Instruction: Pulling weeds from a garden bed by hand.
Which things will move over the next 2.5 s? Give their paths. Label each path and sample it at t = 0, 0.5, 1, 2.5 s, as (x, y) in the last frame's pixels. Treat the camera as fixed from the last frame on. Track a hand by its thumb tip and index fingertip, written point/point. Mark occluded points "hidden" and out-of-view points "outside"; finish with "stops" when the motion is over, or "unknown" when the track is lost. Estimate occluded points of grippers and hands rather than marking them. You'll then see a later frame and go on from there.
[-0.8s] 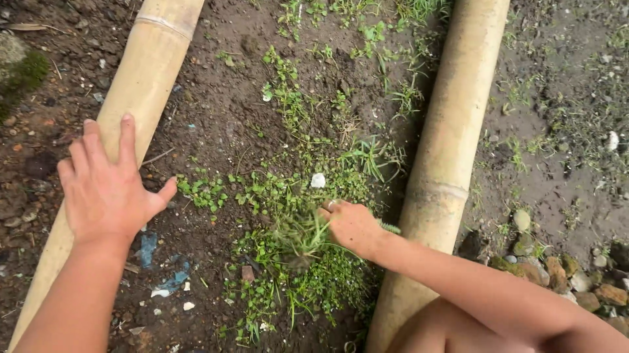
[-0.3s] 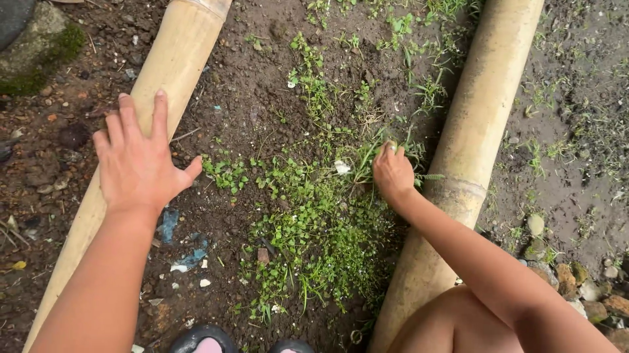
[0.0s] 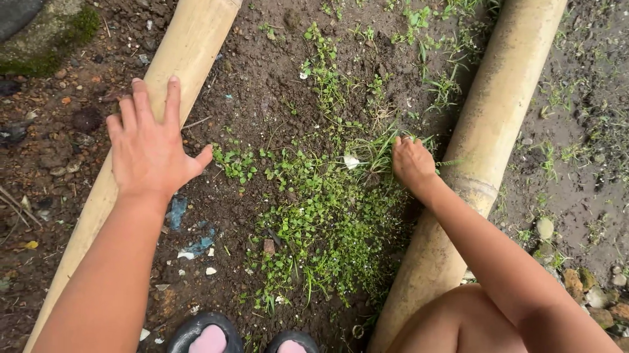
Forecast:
bunch of green grassy weeds: (378, 153) (371, 158) (401, 116) (379, 78)
right hand: (401, 150)/(404, 146) (406, 150)/(402, 135) (421, 114)/(424, 112) (401, 53)/(400, 47)

